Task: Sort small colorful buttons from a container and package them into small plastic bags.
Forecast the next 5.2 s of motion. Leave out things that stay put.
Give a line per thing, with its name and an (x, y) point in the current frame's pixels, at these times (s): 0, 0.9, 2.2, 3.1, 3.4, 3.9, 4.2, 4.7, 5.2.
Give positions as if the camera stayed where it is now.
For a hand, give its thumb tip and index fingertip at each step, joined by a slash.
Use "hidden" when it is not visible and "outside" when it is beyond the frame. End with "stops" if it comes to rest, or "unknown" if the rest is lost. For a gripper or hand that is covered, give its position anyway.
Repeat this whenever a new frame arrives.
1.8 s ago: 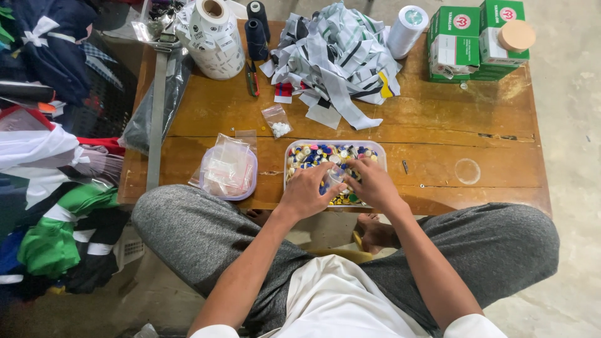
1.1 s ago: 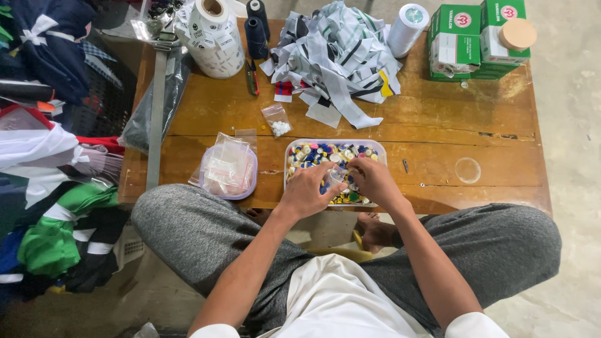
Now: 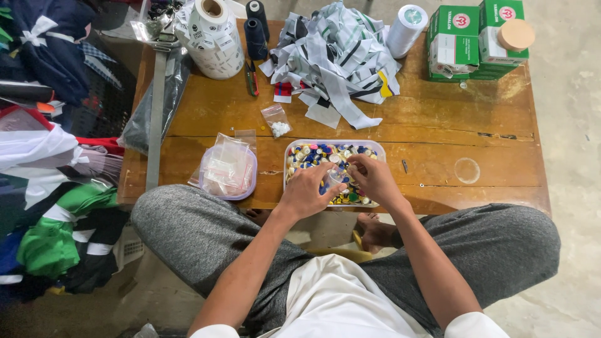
right hand: (352, 173)/(348, 161) (352, 172)/(348, 160) (353, 171)/(351, 161) (346, 172)/(343, 165) (350, 169)/(348, 164) (350, 171)/(346, 157) (344, 174)/(340, 156) (340, 175)/(343, 163) (335, 182)/(329, 176)

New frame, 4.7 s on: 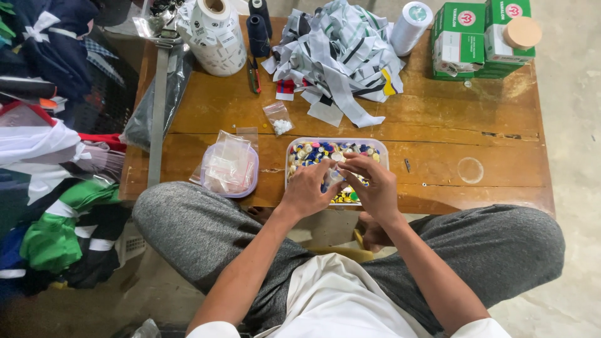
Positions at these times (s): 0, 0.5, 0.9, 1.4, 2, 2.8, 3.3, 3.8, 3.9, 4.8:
small clear plastic bag: (333, 177) (329, 178) (335, 178) (334, 176) (337, 174) (337, 171) (329, 169) (318, 159) (316, 160) (321, 168)
left hand: (344, 186)/(336, 168) (340, 186)/(334, 168) (344, 191)/(340, 172) (349, 188)/(342, 184) (341, 185)/(342, 177) (340, 184)/(340, 175) (344, 183)/(339, 153) (338, 168)/(323, 148) (339, 167)/(321, 147) (341, 172)/(330, 153)
right hand: (342, 174)/(346, 162) (337, 181)/(331, 175) (349, 170)/(343, 163) (350, 175)/(341, 169) (354, 171)/(343, 166) (350, 170)/(342, 164) (341, 173)/(334, 167) (349, 165)/(342, 156) (341, 172)/(335, 162) (343, 177)/(342, 171)

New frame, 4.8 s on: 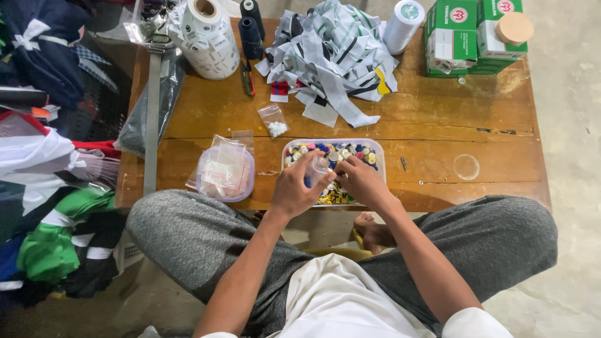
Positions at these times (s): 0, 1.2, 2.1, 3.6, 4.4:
left hand: (336, 175)/(325, 156) (332, 175)/(321, 153) (337, 175)/(326, 154) (338, 183)/(329, 163) (341, 187)/(330, 168)
right hand: (340, 178)/(338, 173) (326, 174)/(321, 167) (342, 166)/(337, 160) (348, 150)/(350, 175) (338, 171)/(328, 151)

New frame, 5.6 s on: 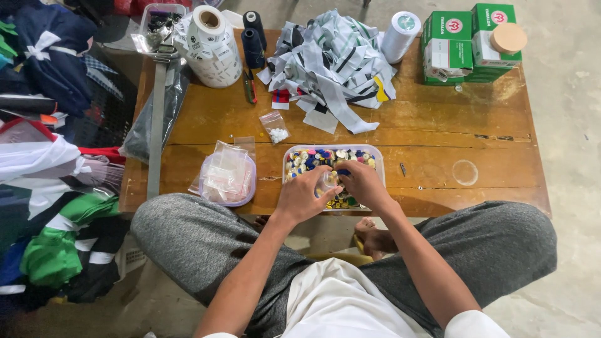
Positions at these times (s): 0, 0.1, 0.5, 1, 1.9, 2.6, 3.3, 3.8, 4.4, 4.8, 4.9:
right hand: (340, 178)/(334, 168) (339, 178)/(333, 165) (344, 169)/(339, 162) (353, 163)/(344, 154) (348, 171)/(342, 165) (341, 171)/(340, 160) (339, 173)/(335, 167) (342, 180)/(336, 173) (354, 159)/(345, 151) (359, 166)/(348, 152) (358, 168)/(348, 153)

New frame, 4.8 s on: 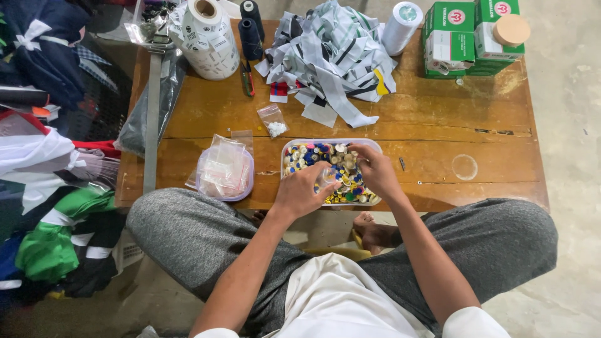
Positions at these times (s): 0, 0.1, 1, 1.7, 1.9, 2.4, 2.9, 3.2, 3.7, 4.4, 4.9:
round pale grey button: hidden hidden hidden hidden hidden hidden hidden (403, 128) (392, 164) stops
right hand: (358, 160)/(347, 146) (358, 162)/(347, 147) (339, 177)/(338, 172) (333, 177)/(334, 171) (341, 163)/(336, 162) (342, 159)/(340, 147) (347, 165)/(341, 160) (406, 133)/(407, 128) (395, 165)/(395, 162) (362, 173)/(366, 172) (360, 176)/(356, 172)

